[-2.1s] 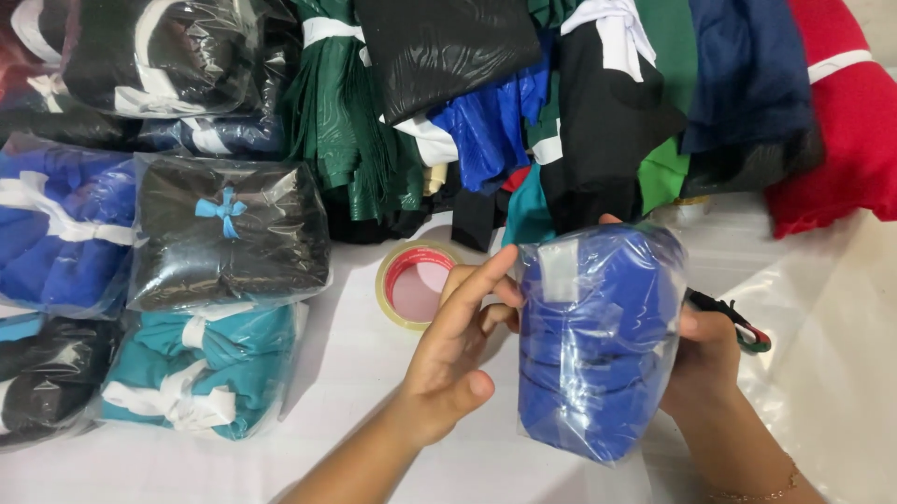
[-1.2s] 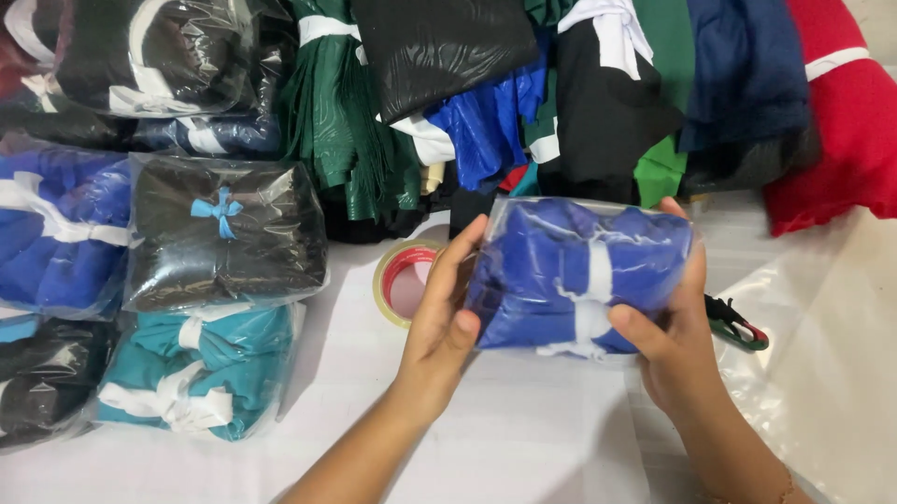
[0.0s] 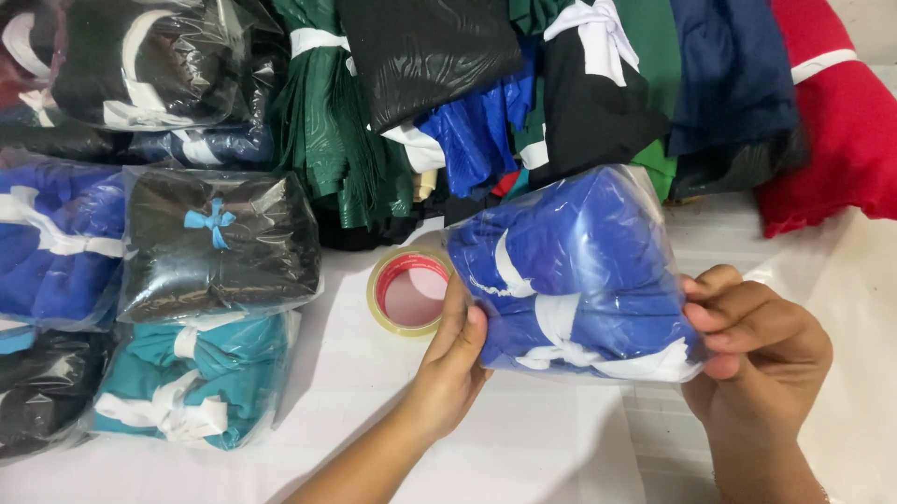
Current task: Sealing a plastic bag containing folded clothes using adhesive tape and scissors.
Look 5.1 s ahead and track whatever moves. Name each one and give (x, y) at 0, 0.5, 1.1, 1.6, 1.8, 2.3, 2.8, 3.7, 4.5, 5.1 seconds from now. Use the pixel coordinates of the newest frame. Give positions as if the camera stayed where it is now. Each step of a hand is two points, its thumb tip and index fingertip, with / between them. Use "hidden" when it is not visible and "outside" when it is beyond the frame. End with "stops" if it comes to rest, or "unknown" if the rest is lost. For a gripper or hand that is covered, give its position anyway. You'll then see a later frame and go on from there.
clear plastic bag of folded blue clothes with white ties: (572, 277) (579, 309) (641, 242) (588, 310) (541, 365) (535, 381) stops
roll of clear tape with red core: (412, 290) (412, 290) (421, 284) (444, 245) (462, 248) (482, 286) (488, 299) (485, 303) (485, 298) (491, 308)
left hand: (476, 307)/(481, 247) (469, 330)/(472, 245) (448, 285)/(439, 265) (462, 283)/(433, 277) (481, 297)/(465, 281) (535, 341)/(494, 324) (546, 348)/(500, 339) (546, 356)/(499, 342) (547, 345)/(491, 345) (555, 353)/(510, 341)
right hand: (717, 368)/(716, 339) (714, 399)/(684, 228) (759, 251)/(709, 213) (675, 248)/(634, 264) (598, 272)/(562, 289) (567, 320)/(558, 293) (548, 328)/(548, 319) (549, 328)/(546, 323) (546, 327)/(553, 318) (560, 323)/(562, 321)

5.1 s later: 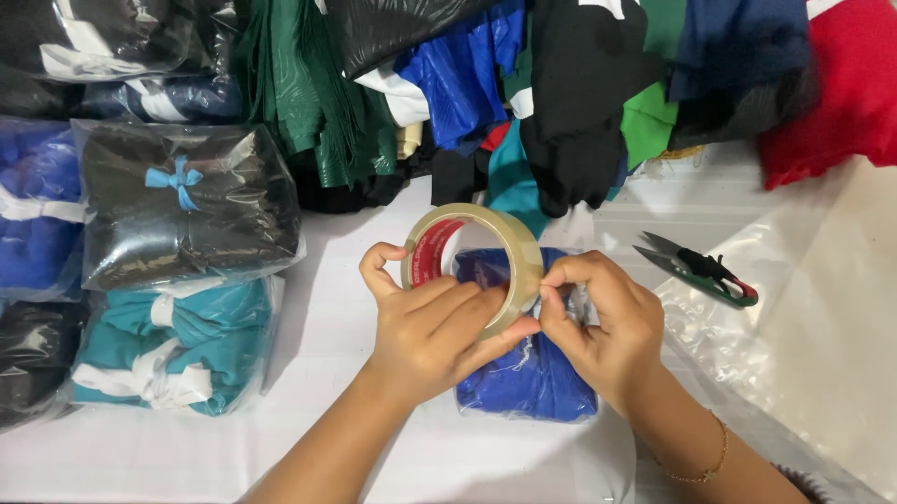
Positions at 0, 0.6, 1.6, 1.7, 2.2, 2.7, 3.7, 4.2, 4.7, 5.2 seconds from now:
clear plastic bag of folded blue clothes with white ties: (526, 343) (526, 343) (526, 343) (526, 343) (526, 343) (526, 343) (526, 343) (526, 343) (530, 313) (534, 284)
roll of clear tape with red core: (472, 267) (472, 264) (460, 255) (463, 257) (466, 260) (459, 256) (404, 214) (406, 220) (412, 231) (412, 231)
left hand: (543, 314)/(496, 304) (542, 327)/(482, 308) (513, 311)/(468, 283) (513, 315)/(470, 291) (519, 316)/(476, 288) (513, 309)/(471, 281) (452, 236)/(429, 225) (485, 273)/(477, 217) (518, 324)/(504, 230) (509, 321)/(530, 265)
right hand: (549, 284)/(551, 282) (542, 283)/(545, 272) (577, 295)/(576, 301) (595, 281)/(590, 292) (524, 327)/(549, 298) (524, 340)/(546, 288) (635, 266)/(639, 238) (599, 256)/(642, 166) (653, 224)/(716, 146) (631, 336)/(712, 177)

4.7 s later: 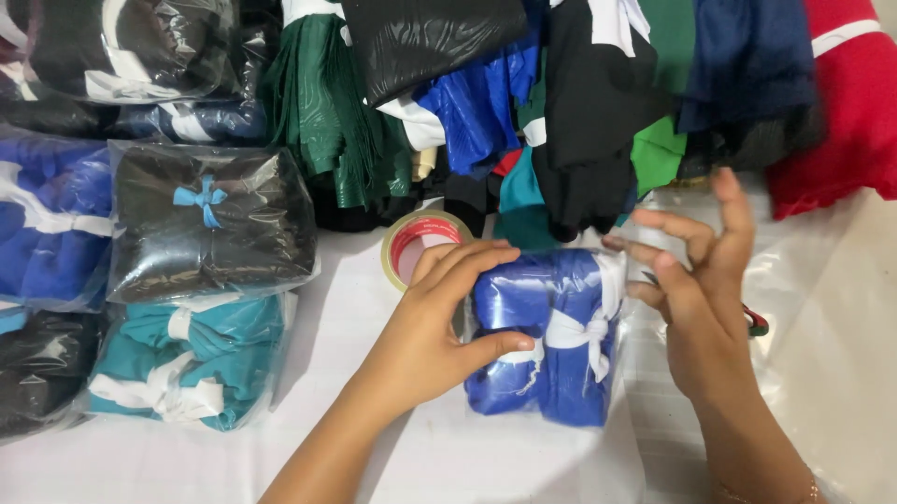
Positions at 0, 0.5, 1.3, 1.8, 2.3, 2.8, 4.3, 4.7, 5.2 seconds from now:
clear plastic bag of folded blue clothes with white ties: (544, 336) (549, 309) (543, 331) (548, 335) (547, 333) (542, 325) (542, 316) (549, 318) (552, 319)
left hand: (530, 347)/(518, 254) (522, 343)/(545, 289) (606, 464)/(569, 353) (594, 451)/(576, 396) (590, 437)/(598, 409) (585, 431)/(592, 402) (592, 415)/(601, 403) (604, 398)/(602, 407) (602, 406)/(605, 412)
right hand: (664, 251)/(726, 178) (642, 362)/(723, 209) (596, 401)/(668, 266) (597, 383)/(641, 238) (677, 376)/(645, 271) (621, 362)/(611, 370) (580, 365)/(609, 361) (601, 342)/(618, 358) (600, 345)/(645, 309)

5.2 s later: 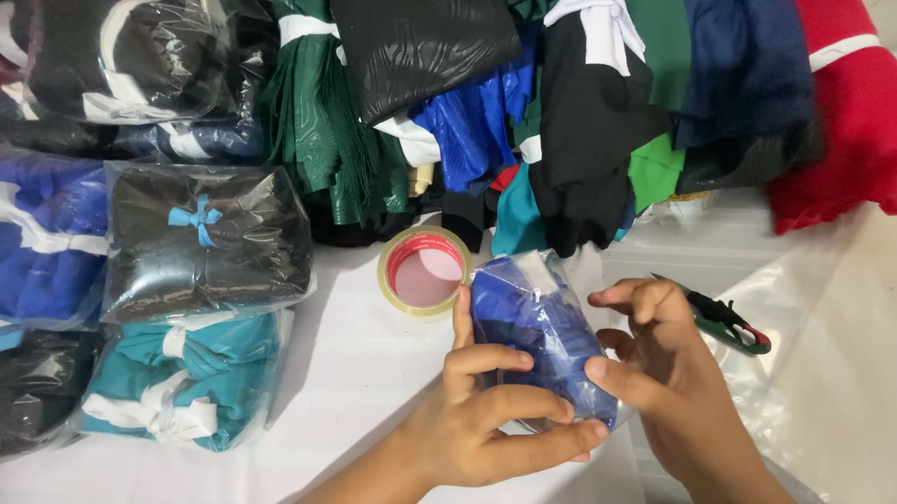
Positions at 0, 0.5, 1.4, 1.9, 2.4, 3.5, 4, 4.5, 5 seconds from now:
clear plastic bag of folded blue clothes with white ties: (544, 340) (542, 340) (558, 335) (571, 341) (512, 427) stops
roll of clear tape with red core: (425, 270) (425, 270) (420, 263) (445, 258) (490, 295) (531, 313) (541, 301) (542, 284) (557, 306)
left hand: (595, 430)/(597, 438) (588, 439)/(596, 432) (485, 331)/(462, 303) (454, 306)/(438, 276) (501, 354)/(477, 324) (518, 387)/(534, 342) (522, 379)/(515, 288) (503, 351)/(520, 322) (527, 381)/(522, 363)
right hand: (594, 365)/(639, 328) (590, 356)/(592, 295) (628, 313)/(599, 244) (635, 273)/(612, 245) (574, 350)/(551, 285) (562, 386)/(592, 318) (596, 354)/(604, 280) (596, 373)/(606, 312) (558, 392)/(627, 364)

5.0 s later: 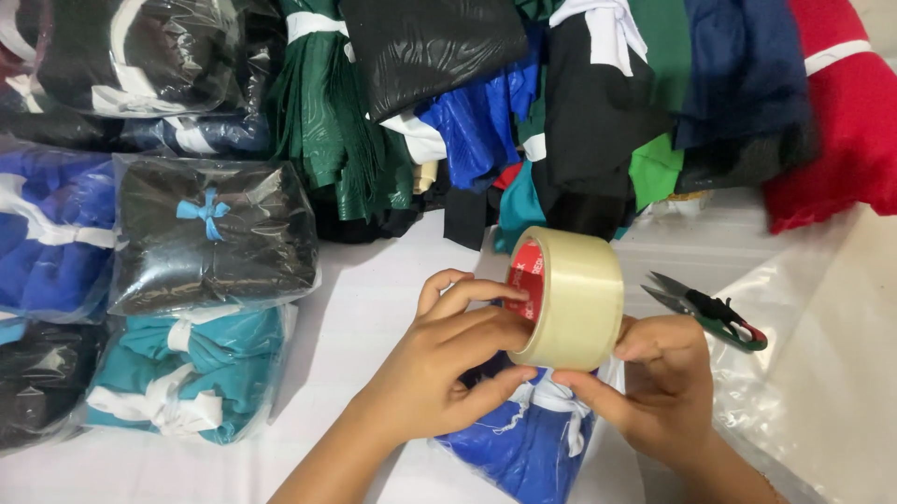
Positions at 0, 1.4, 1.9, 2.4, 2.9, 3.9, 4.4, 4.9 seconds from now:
roll of clear tape with red core: (563, 300) (513, 303) (515, 302) (514, 320) (499, 312) (487, 297) (486, 298) (476, 300)
left hand: (535, 371)/(529, 354) (528, 356)/(544, 338) (529, 352)/(549, 336) (541, 388)/(537, 351) (551, 370)/(540, 327) (543, 362)/(514, 328) (533, 352)/(512, 321) (522, 337)/(509, 307)
right hand: (562, 385)/(631, 356) (582, 338)/(589, 338) (582, 336)/(597, 334) (590, 364)/(589, 354) (572, 339)/(574, 330) (553, 328)/(568, 276) (558, 335)/(556, 338) (562, 343)/(571, 350)

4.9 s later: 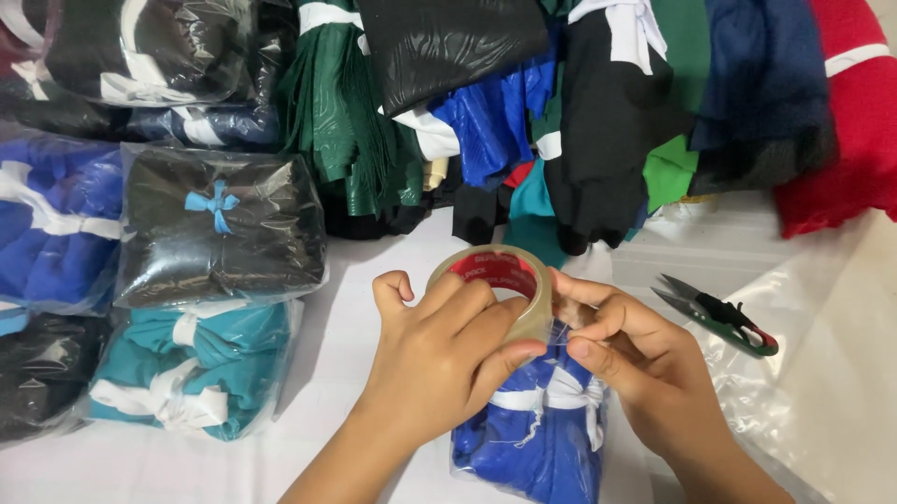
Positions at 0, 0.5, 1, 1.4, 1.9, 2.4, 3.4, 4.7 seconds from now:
roll of clear tape with red core: (489, 301) (492, 304) (493, 303) (505, 314) (481, 334) (482, 337) (478, 330) (501, 342)
black and green thread snip scissors: (719, 315) (719, 315) (719, 315) (719, 315) (719, 315) (719, 315) (604, 333) (599, 367)
left hand: (538, 340)/(522, 309) (549, 344)/(527, 311) (549, 348)/(528, 312) (541, 363)/(559, 309) (529, 374)/(559, 351) (527, 371)/(552, 336) (502, 328)/(524, 282) (533, 377)/(564, 334)
right hand: (576, 346)/(585, 353) (585, 347)/(591, 366) (587, 350)/(591, 369) (590, 340)/(593, 350) (568, 343)/(570, 343) (626, 301)/(625, 263) (584, 345)/(556, 284) (570, 385)/(587, 351)

